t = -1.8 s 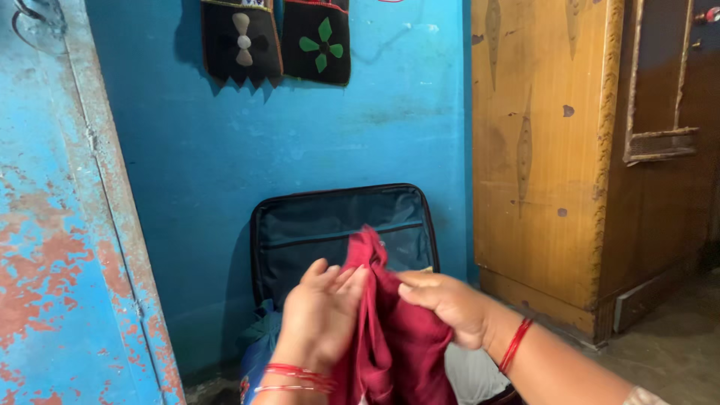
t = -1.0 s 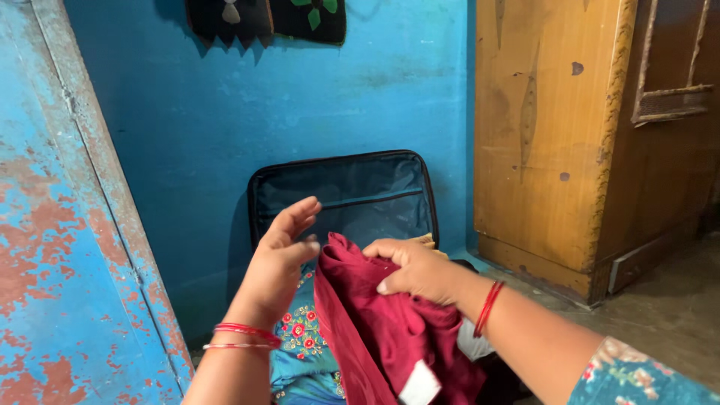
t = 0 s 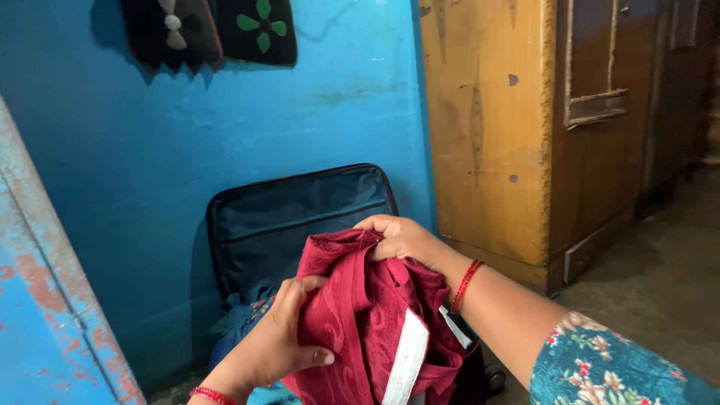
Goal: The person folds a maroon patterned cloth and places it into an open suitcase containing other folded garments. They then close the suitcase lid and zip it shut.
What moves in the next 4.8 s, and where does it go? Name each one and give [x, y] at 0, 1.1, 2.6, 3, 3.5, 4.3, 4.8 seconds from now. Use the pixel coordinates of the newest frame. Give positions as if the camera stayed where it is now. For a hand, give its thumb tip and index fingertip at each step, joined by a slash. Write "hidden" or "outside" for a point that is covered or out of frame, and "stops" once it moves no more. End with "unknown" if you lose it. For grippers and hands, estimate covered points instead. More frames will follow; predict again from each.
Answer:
maroon patterned cloth: [371, 321] [335, 367] [415, 328] [386, 336] [354, 355] [346, 324] [355, 335]
left hand: [329, 361]/[329, 277] [316, 287]/[302, 287] [396, 323]/[384, 293] [334, 341]/[358, 336] [315, 381]/[289, 357] [313, 316]/[287, 293] [354, 310]/[344, 296]
right hand: [372, 256]/[351, 236] [324, 303]/[313, 289] [414, 291]/[376, 315] [412, 294]/[362, 316] [396, 351]/[386, 339] [366, 315]/[369, 294] [361, 325]/[362, 301]

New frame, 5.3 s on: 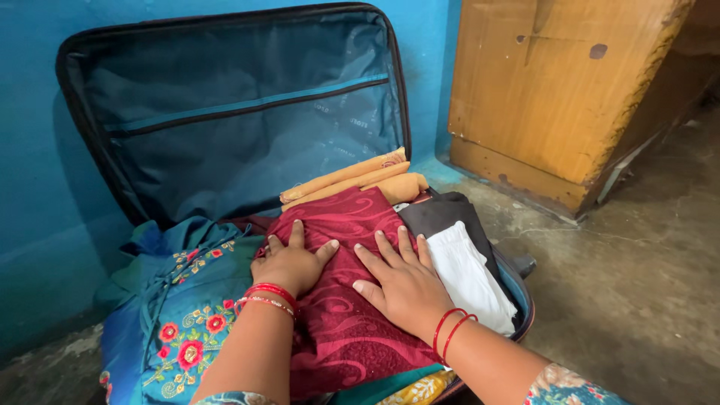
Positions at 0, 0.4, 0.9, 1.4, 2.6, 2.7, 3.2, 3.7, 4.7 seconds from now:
maroon patterned cloth: [343, 287] [334, 287] [332, 290] [335, 277] [351, 269] stops
teal embroidered garment: [180, 315] [180, 315] [180, 315] [180, 315] [193, 327] [205, 315] [206, 303] [224, 311] [244, 314]
left hand: [334, 242]/[295, 222] [341, 293]/[310, 247] outside/[313, 298] outside/[291, 326] [114, 332]/[76, 327] [149, 326]/[119, 324] [154, 303]/[147, 325] [184, 246]/[192, 263] [202, 259]/[205, 242]
right hand: [357, 285]/[360, 245] [358, 300]/[359, 254] outside/[349, 285] outside/[300, 317] outside/[134, 333] [133, 371]/[126, 293] [144, 352]/[152, 282] [166, 349]/[167, 285] [238, 228]/[247, 209]

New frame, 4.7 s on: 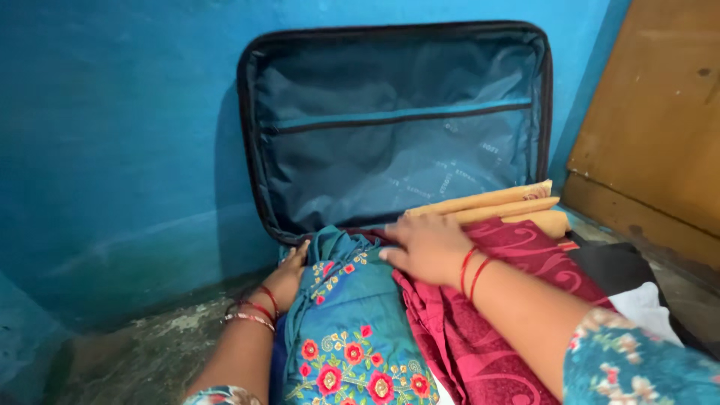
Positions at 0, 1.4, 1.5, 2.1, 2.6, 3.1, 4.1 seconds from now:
teal embroidered garment: [351, 337] [339, 347] [342, 346] [332, 359] [339, 357] [324, 352] [318, 353]
left hand: [320, 273]/[321, 256] [293, 271]/[291, 297] [290, 271]/[288, 298] [272, 346]/[276, 350] [297, 334]/[276, 334] outside outside
right hand: [387, 256]/[390, 235] [382, 268]/[385, 249] [385, 266]/[390, 251] outside/[326, 331] outside/[335, 339] outside outside

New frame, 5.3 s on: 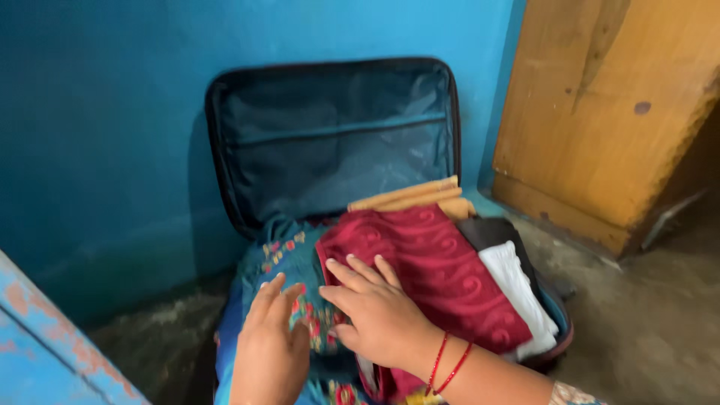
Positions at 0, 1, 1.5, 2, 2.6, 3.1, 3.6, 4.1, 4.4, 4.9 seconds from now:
purple suitcase: [354, 214] [347, 191] [339, 189] [339, 188] [361, 228] [379, 211] [380, 232] [377, 255] [375, 263] [392, 304]
left hand: [302, 325]/[298, 285] [234, 187]/[225, 191] [248, 196]/[212, 181] [240, 188]/[220, 183] [203, 188]/[180, 172] [192, 200]/[209, 172] [282, 236]/[282, 180] [307, 240]/[320, 204] [308, 267]/[319, 244] [315, 296]/[326, 283]
right hand: [341, 332]/[327, 293] [345, 251]/[345, 220] [346, 250]/[347, 220] [346, 250]/[347, 221] [345, 257]/[344, 235] [388, 289]/[372, 260] [459, 182]/[443, 160] [448, 214]/[451, 196] [462, 230]/[469, 219] [506, 235]/[497, 228]

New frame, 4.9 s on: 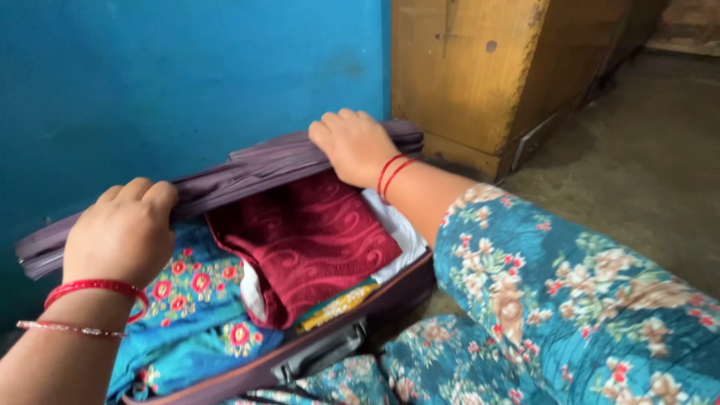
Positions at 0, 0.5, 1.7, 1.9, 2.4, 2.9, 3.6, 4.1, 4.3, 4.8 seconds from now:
purple suitcase: [248, 219] [267, 252] [281, 245] [286, 248] [292, 256] [300, 250] [274, 247] stops
left hand: [158, 215]/[169, 205] [218, 339]/[229, 321] [243, 283]/[218, 243] [241, 297]/[216, 259] [106, 384]/[100, 369] [121, 375]/[82, 391] [348, 215]/[334, 180] [379, 193]/[375, 166] [375, 201]/[373, 173] [380, 215]/[383, 190]
right hand: [331, 144]/[321, 138] [357, 257]/[350, 255] [290, 316]/[276, 272] [290, 320]/[278, 278] [278, 334]/[258, 294] [239, 335]/[218, 317] [371, 192]/[371, 179] [374, 158]/[377, 157] [360, 133]/[356, 144] [344, 133]/[344, 148]

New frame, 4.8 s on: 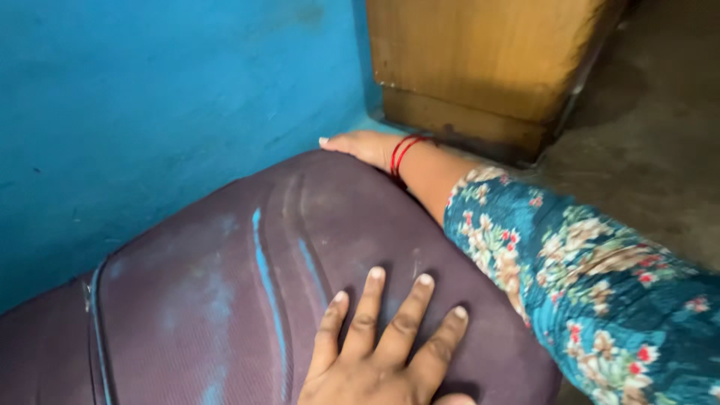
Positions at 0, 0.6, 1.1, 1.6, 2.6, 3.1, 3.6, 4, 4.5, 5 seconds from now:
left hand: [463, 399]/[452, 316] [400, 306]/[395, 247] [419, 253]/[409, 198] [425, 261]/[416, 208] [438, 275]/[418, 225] [495, 314]/[462, 249] outside outside/[550, 397] outside/[551, 394] outside/[553, 394]
right hand: [329, 142]/[331, 162] [388, 167]/[373, 182] [385, 184]/[364, 188] [390, 183]/[378, 186] [463, 226]/[453, 227] [505, 268]/[488, 265] [522, 305]/[504, 284] [503, 269]/[494, 258] [452, 230]/[428, 218] [474, 233]/[467, 234]

